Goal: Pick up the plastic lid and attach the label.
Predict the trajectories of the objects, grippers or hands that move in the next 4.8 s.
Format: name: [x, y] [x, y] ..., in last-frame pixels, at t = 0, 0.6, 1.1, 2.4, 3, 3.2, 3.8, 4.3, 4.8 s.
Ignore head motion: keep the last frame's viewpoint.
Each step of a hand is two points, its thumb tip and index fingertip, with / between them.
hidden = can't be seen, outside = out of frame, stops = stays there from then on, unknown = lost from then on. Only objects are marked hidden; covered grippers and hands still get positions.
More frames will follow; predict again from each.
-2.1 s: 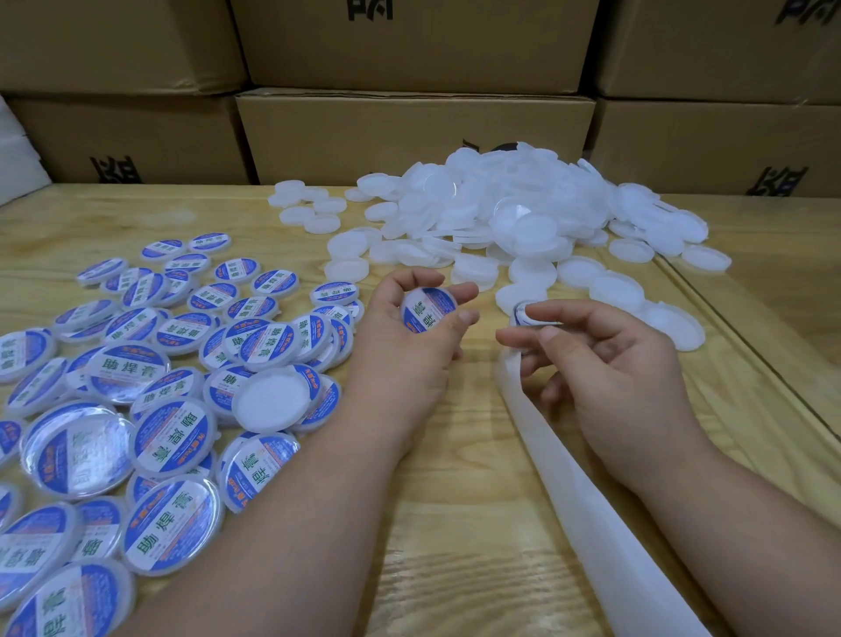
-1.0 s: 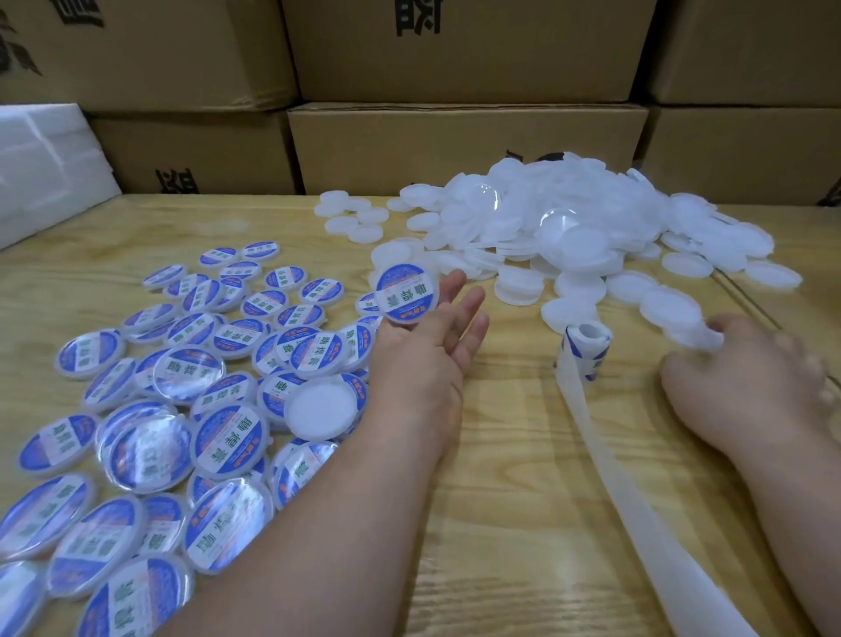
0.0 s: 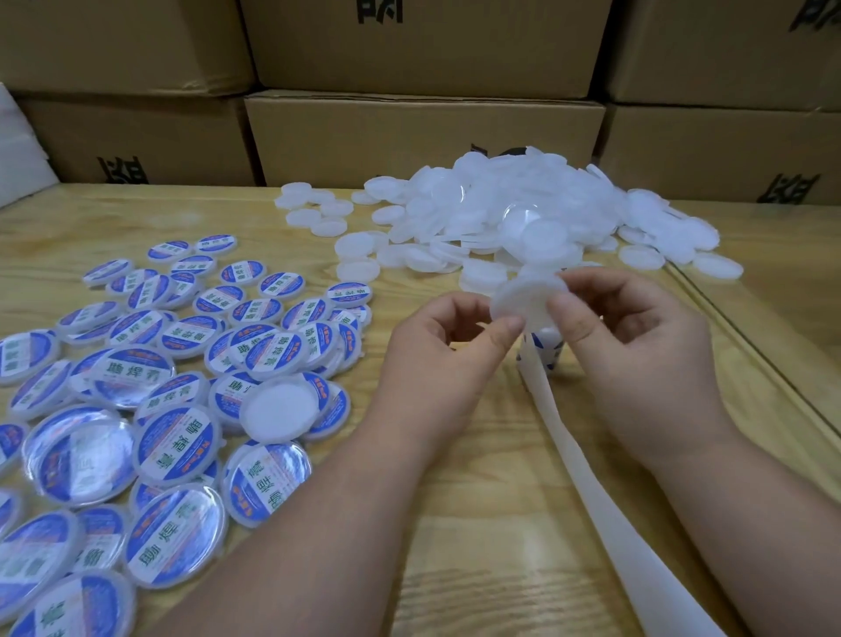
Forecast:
round plastic lid: [528, 301] [503, 308] [504, 315] [496, 351] [490, 349] [490, 348] [467, 331] [454, 326] [468, 351]
label roll with backing strip: [543, 344] [543, 344] [546, 333] [556, 320] [557, 321] [559, 320] [561, 318] [558, 333] [558, 333]
round blue label sticker: hidden hidden hidden hidden hidden hidden [503, 336] [510, 326] [535, 302]
left hand: [523, 319]/[509, 316] [497, 320]/[524, 299] [496, 321]/[528, 302] [542, 348]/[543, 343] [515, 344]/[534, 339] [542, 343]/[538, 332] [486, 328]/[504, 305] [479, 324]/[505, 306] [454, 317]/[492, 286]
right hand: [540, 300]/[560, 288] [606, 304]/[582, 337] [558, 309]/[531, 354] [542, 358]/[537, 372] [539, 365]/[527, 371] [528, 359]/[521, 359] [566, 379]/[521, 355] [544, 337]/[547, 303] [547, 330]/[556, 337]

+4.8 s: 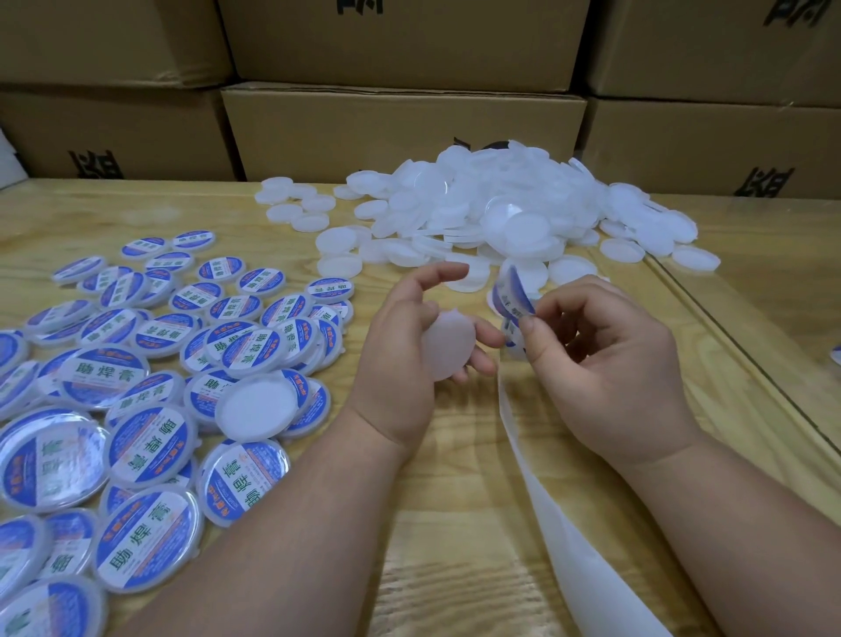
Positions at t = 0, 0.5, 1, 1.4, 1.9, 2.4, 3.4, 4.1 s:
round plastic lid: [445, 344] [456, 335] [461, 339] [465, 340] [462, 333] [420, 301] hidden [366, 314]
round plastic lid: hidden hidden hidden hidden hidden hidden [591, 303] [482, 292]
round blue label sticker: [513, 294] [462, 344] [463, 344] [464, 345] [464, 338] [418, 301] hidden hidden
left hand: [432, 310]/[471, 278] [438, 287]/[493, 297] [452, 330]/[496, 312] [456, 340]/[503, 316] [471, 333]/[499, 302] [439, 275]/[444, 270] [344, 272]/[360, 259] [452, 294]/[481, 257]
right hand: [525, 322]/[533, 328] [493, 344]/[485, 362] [490, 343]/[484, 358] [490, 342]/[488, 357] [478, 338]/[485, 350] [587, 279]/[597, 320] [580, 320]/[588, 321] [486, 332]/[495, 330]

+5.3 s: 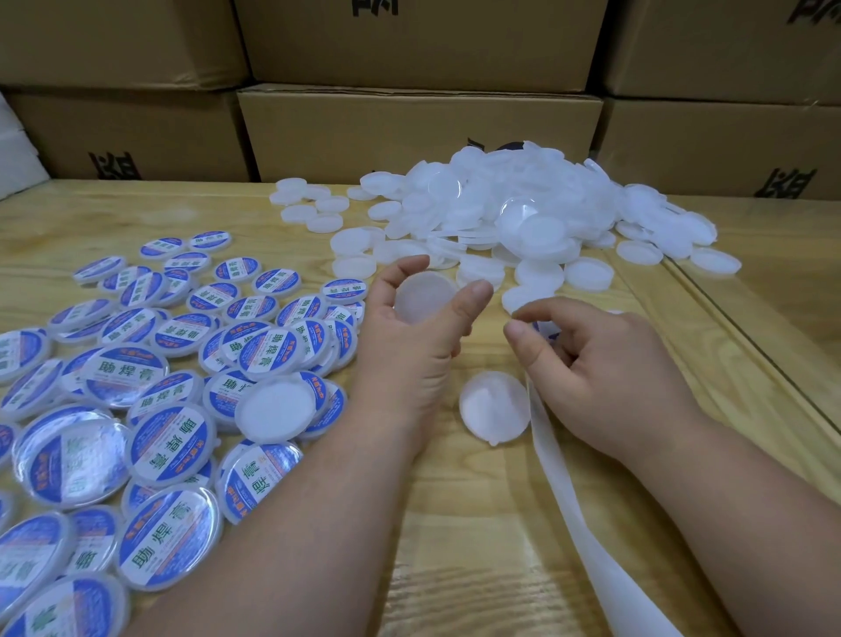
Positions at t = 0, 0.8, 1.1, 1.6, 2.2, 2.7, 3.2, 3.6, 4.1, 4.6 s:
round plastic lid: [424, 299] [443, 320] [452, 329] [467, 326] [469, 326] [419, 311] [416, 310] [440, 323] [451, 327] [455, 322]
label roll with backing strip: [551, 331] [565, 310] [560, 306] [545, 303] [545, 307] [513, 279] [509, 294] stops
round blue label sticker: hidden hidden hidden hidden hidden [472, 311] [475, 301] [494, 303] [502, 305] [497, 311]
left hand: [498, 291]/[440, 256] [415, 297]/[462, 274] [460, 299]/[485, 292] [529, 325]/[508, 313] [517, 329]/[511, 307] [456, 312]/[456, 286] [452, 313]/[448, 287] [470, 320]/[480, 293] [477, 325]/[492, 305] [435, 296]/[458, 288]
right hand: [520, 326]/[511, 323] [523, 350]/[535, 321] [547, 349]/[520, 329] [526, 357]/[503, 341] [533, 344]/[507, 331] [556, 349]/[535, 308] [567, 323]/[559, 295] [527, 333]/[523, 315] [532, 328]/[527, 314] [524, 328]/[524, 325]

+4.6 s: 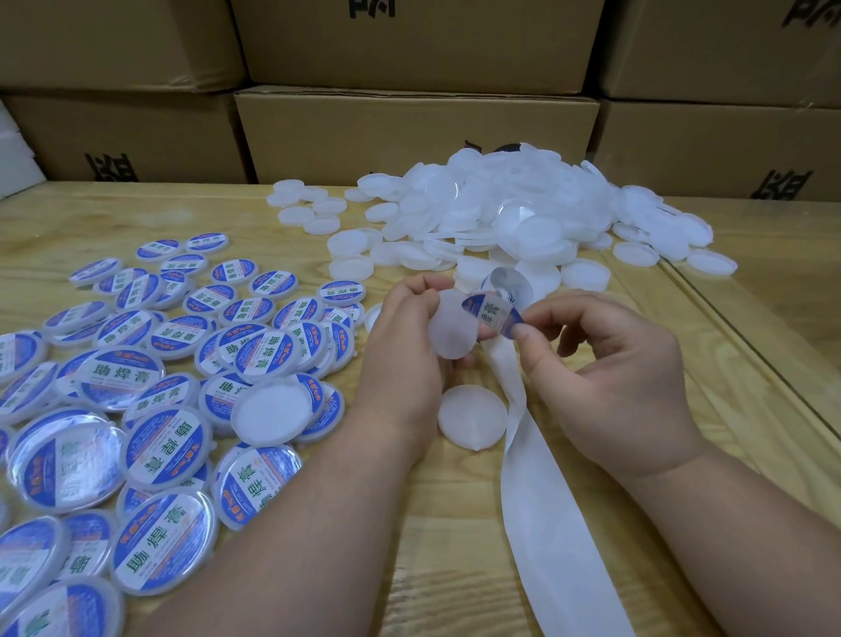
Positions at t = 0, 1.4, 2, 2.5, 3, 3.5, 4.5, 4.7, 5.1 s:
round plastic lid: [451, 324] [469, 326] [424, 308] [380, 278] [337, 293] [291, 329] stops
round plastic lid: [472, 416] [472, 416] [472, 416] [460, 414] [458, 399] [481, 335] [413, 309] [437, 316] [463, 330]
label roll with backing strip: [506, 292] [506, 292] [506, 292] [506, 292] [506, 292] [506, 292] [507, 299] [494, 308] [525, 305]
round blue label sticker: [491, 313] [472, 327] [424, 308] [380, 278] [337, 293] [291, 329] stops
left hand: [431, 298]/[454, 289] [469, 342]/[495, 291] [472, 291]/[438, 275] [348, 276]/[393, 301] [386, 265]/[370, 258] [446, 329]/[477, 280] [425, 309]/[423, 283] [464, 328]/[478, 277] [481, 350]/[506, 314]
right hand: [520, 330]/[520, 327] [513, 328]/[530, 278] [540, 320]/[532, 301] [445, 471]/[472, 428] [461, 425]/[469, 430] [516, 332]/[504, 346] [519, 393]/[543, 399] [482, 357]/[498, 380] [500, 349]/[491, 344]

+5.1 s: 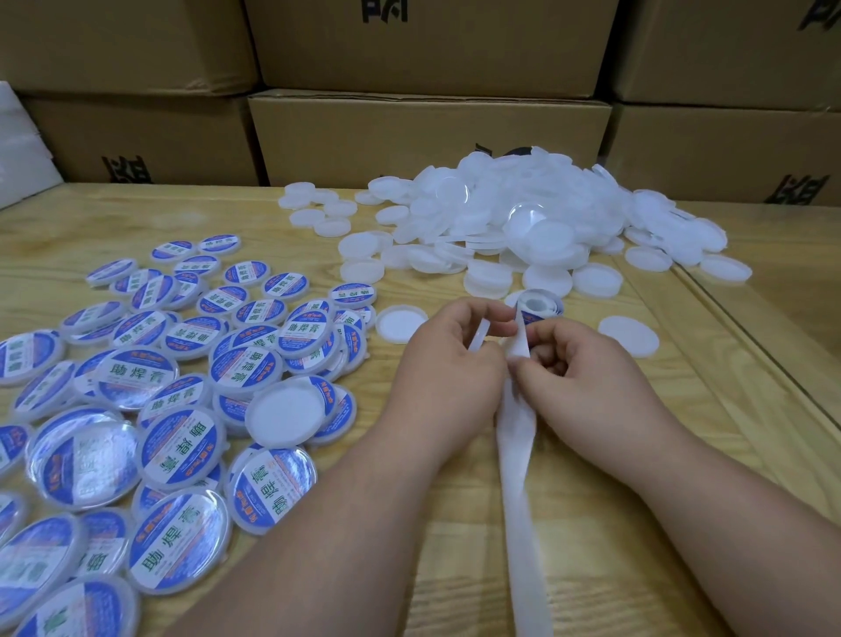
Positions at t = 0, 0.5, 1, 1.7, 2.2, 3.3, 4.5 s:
round plastic lid: [478, 335] [470, 330] [478, 335] [470, 332] [472, 330] [446, 321] [455, 339]
label roll with backing strip: [539, 310] [548, 309] [544, 298] [548, 301] [545, 304] [537, 288] [531, 311]
round blue label sticker: hidden hidden hidden hidden hidden [492, 319] [529, 302]
left hand: [493, 355]/[519, 319] [500, 333]/[506, 312] [523, 334]/[513, 321] [519, 323]/[508, 315] [530, 321]/[513, 310] [473, 311]/[480, 301] [442, 313]/[462, 280]
right hand: [511, 354]/[503, 349] [528, 367]/[500, 364] [529, 359]/[498, 332] [531, 353]/[499, 342] [532, 353]/[505, 335] [571, 355]/[535, 317] [555, 322]/[561, 327]

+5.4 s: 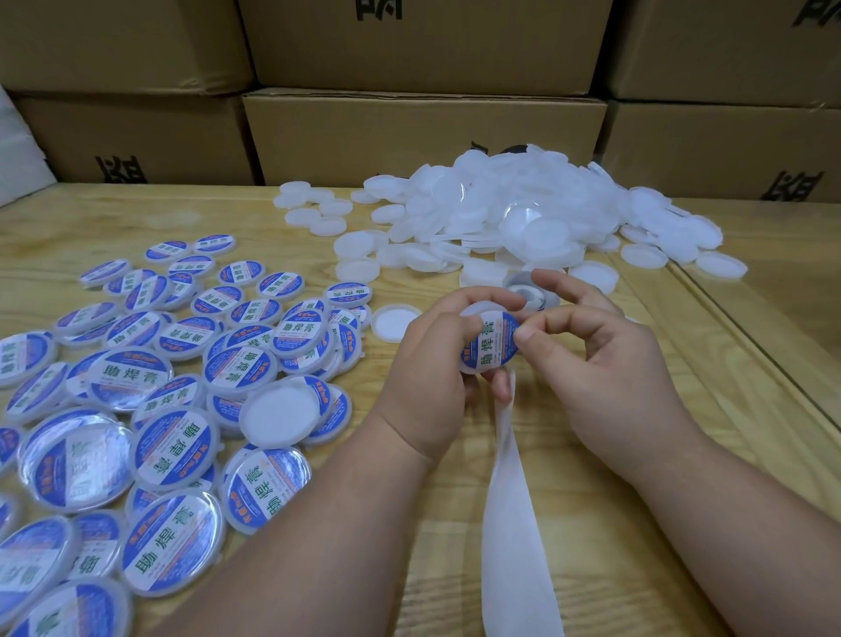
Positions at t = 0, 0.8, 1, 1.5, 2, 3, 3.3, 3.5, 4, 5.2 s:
round plastic lid: [484, 338] [462, 326] [432, 308] [410, 304] [367, 299] [290, 323] stops
label roll with backing strip: [526, 305] [526, 305] [526, 305] [526, 305] [526, 305] [523, 301] [528, 301] [530, 307] [599, 331] [579, 341]
round blue label sticker: [489, 340] [468, 327] [432, 308] [410, 304] [367, 299] [290, 323] stops
left hand: [476, 329]/[527, 309] [473, 333]/[496, 295] [479, 305]/[453, 277] [357, 257]/[449, 291] [408, 292]/[400, 273] [521, 348]/[501, 290] [504, 363]/[506, 296] [508, 366]/[522, 299] [642, 492]/[738, 430] [515, 369]/[522, 316]
right hand: [517, 335]/[515, 348] [515, 346]/[494, 316] [569, 315]/[564, 277] [594, 329]/[571, 296] [593, 324]/[573, 301] [530, 328]/[508, 287] [512, 337]/[514, 300] [507, 332]/[528, 283] [571, 329]/[567, 286] [513, 356]/[540, 332]

